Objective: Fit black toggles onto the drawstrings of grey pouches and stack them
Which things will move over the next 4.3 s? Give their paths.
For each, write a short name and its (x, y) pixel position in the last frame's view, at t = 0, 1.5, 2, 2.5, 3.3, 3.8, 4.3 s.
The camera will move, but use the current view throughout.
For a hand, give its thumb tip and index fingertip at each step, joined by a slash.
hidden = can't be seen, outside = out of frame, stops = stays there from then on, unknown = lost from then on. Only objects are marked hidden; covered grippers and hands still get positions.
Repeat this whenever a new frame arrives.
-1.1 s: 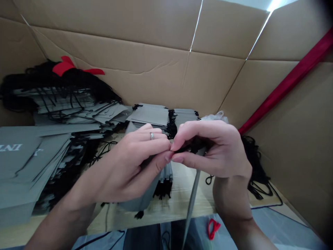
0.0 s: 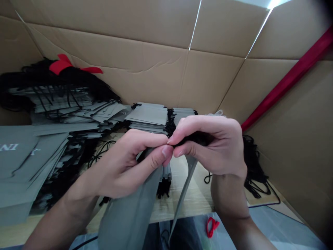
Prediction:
grey INTEX drawstring pouch: (130, 212) (148, 202) (148, 201) (139, 207) (141, 204) (144, 134) (158, 145)
grey INTEX drawstring pouch: (183, 191) (190, 185) (183, 190) (207, 165) (207, 164) (213, 189) (202, 176)
left hand: (173, 150)/(165, 169) (174, 139)/(174, 146) (174, 140)/(167, 153) (171, 139)/(165, 152) (172, 145)/(167, 155) (80, 78)/(102, 93) (159, 124)/(158, 100)
right hand: (167, 157)/(172, 150) (191, 132)/(207, 119) (172, 157)/(163, 135) (174, 138)/(183, 128) (174, 136)/(180, 132) (185, 157)/(175, 137) (172, 138)/(184, 145)

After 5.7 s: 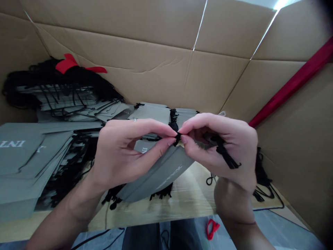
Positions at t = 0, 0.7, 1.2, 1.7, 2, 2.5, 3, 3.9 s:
grey INTEX drawstring pouch: (159, 172) (159, 178) (170, 173) (163, 180) (161, 194) (154, 179) (165, 172) (173, 181)
left hand: (172, 140)/(176, 138) (165, 149)/(170, 148) (165, 143)/(169, 149) (164, 151)/(169, 149) (166, 145)/(170, 144) (164, 147)/(167, 144) (167, 144)/(169, 141) (175, 145)/(171, 132)
right hand: (183, 140)/(182, 142) (178, 146)/(177, 149) (181, 138)/(175, 147) (180, 143)/(178, 150) (180, 140)/(178, 143) (182, 135)/(178, 147) (178, 138)/(175, 130) (177, 142)/(178, 138)

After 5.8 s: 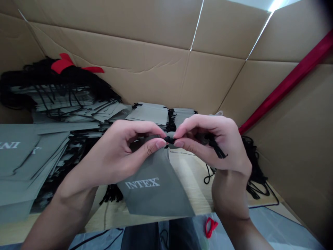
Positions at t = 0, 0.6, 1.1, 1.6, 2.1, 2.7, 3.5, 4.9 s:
grey INTEX drawstring pouch: (152, 182) (150, 180) (149, 186) (152, 199) (150, 204) (158, 201) (139, 210) (137, 212)
grey INTEX drawstring pouch: hidden (200, 156) hidden hidden hidden hidden (186, 172) (183, 177)
left hand: (164, 142)/(167, 147) (160, 142)/(154, 158) (166, 143)/(162, 156) (173, 154)/(159, 167) unknown
right hand: (172, 145)/(176, 142) (173, 147)/(178, 142) (164, 170)/(163, 148) (164, 175)/(171, 154) (161, 170)/(165, 146) (167, 177)/(171, 153) (172, 174)/(170, 141) (179, 122)/(185, 152)

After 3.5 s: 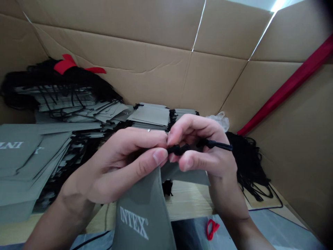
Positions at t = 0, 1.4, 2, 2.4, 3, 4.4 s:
grey INTEX drawstring pouch: (143, 212) (141, 214) (149, 214) (154, 211) (162, 199) (192, 215)
grey INTEX drawstring pouch: (190, 174) (187, 178) (203, 171) (192, 121) hidden (188, 173)
left hand: (165, 150)/(153, 171) (167, 148)/(161, 175) (175, 145)/(155, 168) (183, 145)/(170, 162) (173, 143)/(161, 158) (180, 160)/(185, 172)
right hand: (175, 175)/(173, 142) (183, 122)/(187, 153) (172, 152)/(179, 147) (174, 145)/(175, 149) (170, 161)/(178, 160) (168, 146)/(195, 163)

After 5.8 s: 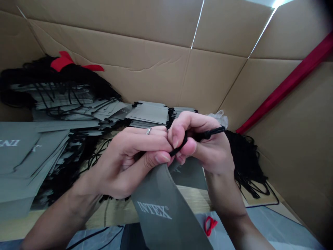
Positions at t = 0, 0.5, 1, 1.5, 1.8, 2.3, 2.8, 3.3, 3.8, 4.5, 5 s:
grey INTEX drawstring pouch: (166, 208) hidden hidden hidden hidden hidden hidden (140, 145) (140, 160) stops
grey INTEX drawstring pouch: (190, 172) (200, 161) (206, 155) (210, 158) (209, 156) (208, 154) (207, 152) (205, 134) (197, 149) (207, 161) (219, 163)
left hand: (176, 158)/(171, 173) (169, 136)/(158, 149) (172, 139)/(168, 149) (158, 134)/(147, 138) (163, 119)/(154, 121) (170, 124)/(164, 117) (154, 113)/(159, 118) (121, 142)/(138, 139) (115, 162)/(133, 158) (122, 149)/(121, 140) (117, 147)/(123, 148)
right hand: (186, 148)/(174, 147) (175, 144)/(180, 120) (192, 123)/(186, 129) (187, 109)/(191, 112) (155, 142)/(159, 125) (172, 120)/(173, 127) (179, 121)/(186, 94) (176, 139)/(168, 144) (163, 161)/(163, 163) (169, 164)/(169, 156) (175, 152)/(177, 144)

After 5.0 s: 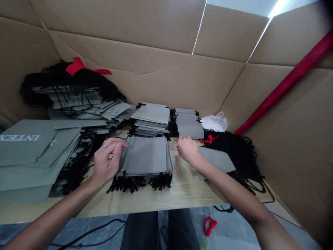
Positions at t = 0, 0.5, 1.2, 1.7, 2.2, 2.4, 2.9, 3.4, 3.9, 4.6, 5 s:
grey INTEX drawstring pouch: (217, 161) (220, 162) (227, 163) (220, 166) (210, 169) (210, 168) (210, 166) hidden hidden hidden hidden
grey INTEX drawstring pouch: (189, 126) (187, 127) (179, 127) (163, 158) (173, 155) (173, 152) (176, 148) (175, 149) (171, 146) (171, 142) (153, 130)
left hand: (124, 143)/(129, 145) (149, 110)/(159, 122) (167, 120)/(162, 121) (171, 135)/(174, 142) (172, 135)/(171, 138) (173, 133)/(176, 130) (172, 136)/(173, 145) (171, 130)/(171, 131) (170, 134)/(176, 127) (168, 129)/(173, 128) (164, 126)/(171, 124)

